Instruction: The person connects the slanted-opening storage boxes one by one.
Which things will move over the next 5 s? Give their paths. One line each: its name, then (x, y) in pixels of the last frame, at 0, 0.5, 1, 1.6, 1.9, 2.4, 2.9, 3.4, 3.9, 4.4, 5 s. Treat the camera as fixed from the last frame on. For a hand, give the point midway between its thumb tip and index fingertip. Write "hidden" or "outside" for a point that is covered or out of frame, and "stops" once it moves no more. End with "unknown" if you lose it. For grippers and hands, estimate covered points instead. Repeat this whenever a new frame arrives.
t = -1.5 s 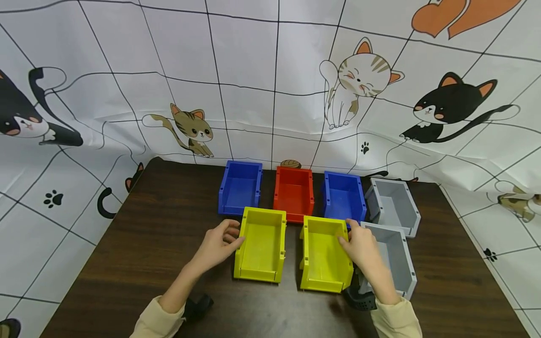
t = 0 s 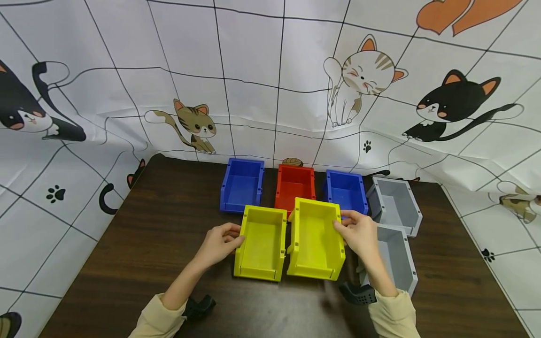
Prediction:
yellow storage box: (316, 238) (314, 241) (312, 241) (312, 241) (312, 241) (312, 242) (310, 242) (310, 242) (308, 243) (308, 244) (304, 248)
right hand: (332, 218) (329, 219) (327, 218) (326, 220) (326, 220) (326, 220) (298, 219) (283, 228) (280, 230) (280, 232) (278, 237)

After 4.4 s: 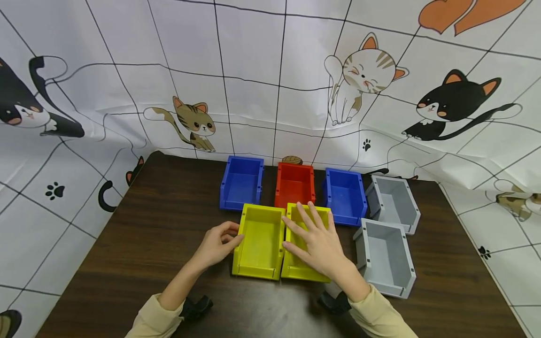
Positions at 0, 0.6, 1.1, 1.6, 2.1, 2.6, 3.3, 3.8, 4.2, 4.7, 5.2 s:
gray storage box: (385, 258) (385, 258) (385, 258) (385, 258) (385, 258) (385, 258) (386, 259) (385, 259) (382, 255) (367, 246) (358, 243)
right hand: (280, 229) (278, 234) (275, 235) (294, 230) (330, 227) (376, 232) (400, 244) (400, 244) (401, 240) (384, 230) (374, 227)

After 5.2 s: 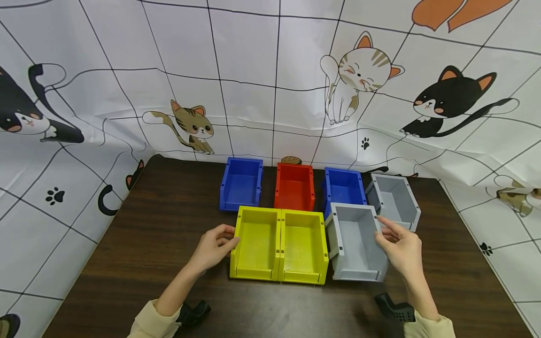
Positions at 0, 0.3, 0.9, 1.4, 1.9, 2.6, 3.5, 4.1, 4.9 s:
right hand: (374, 225) (372, 224) (371, 224) (334, 224) (325, 226) (322, 232) (324, 226) (321, 229) (321, 231)

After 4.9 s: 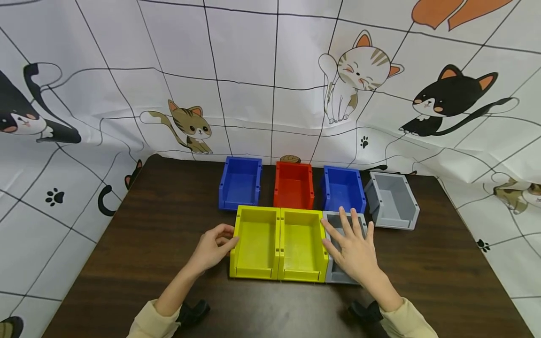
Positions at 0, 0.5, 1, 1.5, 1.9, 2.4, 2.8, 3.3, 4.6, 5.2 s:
gray storage box: (392, 200) (392, 200) (392, 200) (392, 201) (391, 200) (391, 201) (393, 204) (403, 213) (402, 242) (400, 243)
right hand: (319, 230) (353, 208) (392, 194) (405, 189) (406, 193) (403, 194) (408, 196) (418, 204) (419, 231) (417, 233)

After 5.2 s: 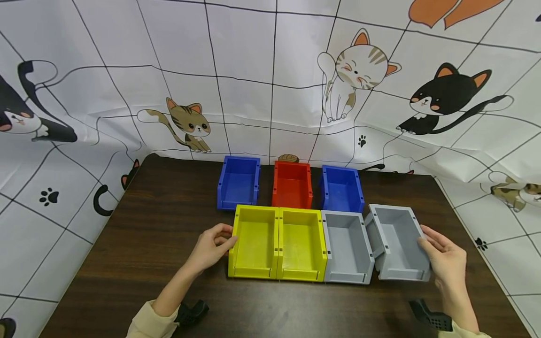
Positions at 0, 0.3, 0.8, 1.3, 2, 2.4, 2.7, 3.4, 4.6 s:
yellow storage box: (255, 241) (255, 242) (255, 241) (255, 241) (255, 241) (255, 242) (255, 242) (255, 241) (240, 242)
gray storage box: (398, 241) (398, 242) (398, 241) (399, 240) (394, 244) (390, 245) (386, 246) (380, 248) (380, 248)
left hand: (234, 235) (235, 235) (234, 235) (234, 234) (234, 234) (234, 234) (234, 235) (234, 234) (218, 235)
right hand: (415, 231) (418, 230) (376, 225) (371, 223) (368, 225) unknown

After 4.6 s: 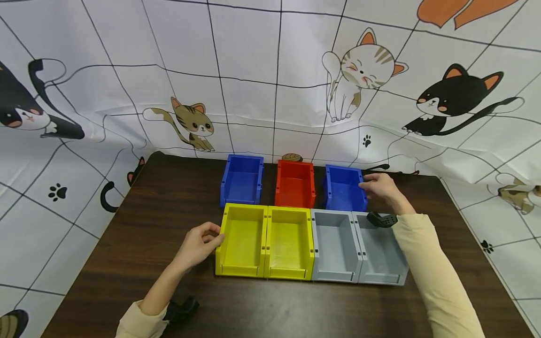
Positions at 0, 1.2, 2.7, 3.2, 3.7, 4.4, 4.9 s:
blue storage box: (346, 191) (387, 185) (441, 243) hidden hidden (434, 244) (433, 245)
right hand: (358, 181) (402, 177) (450, 226) unknown

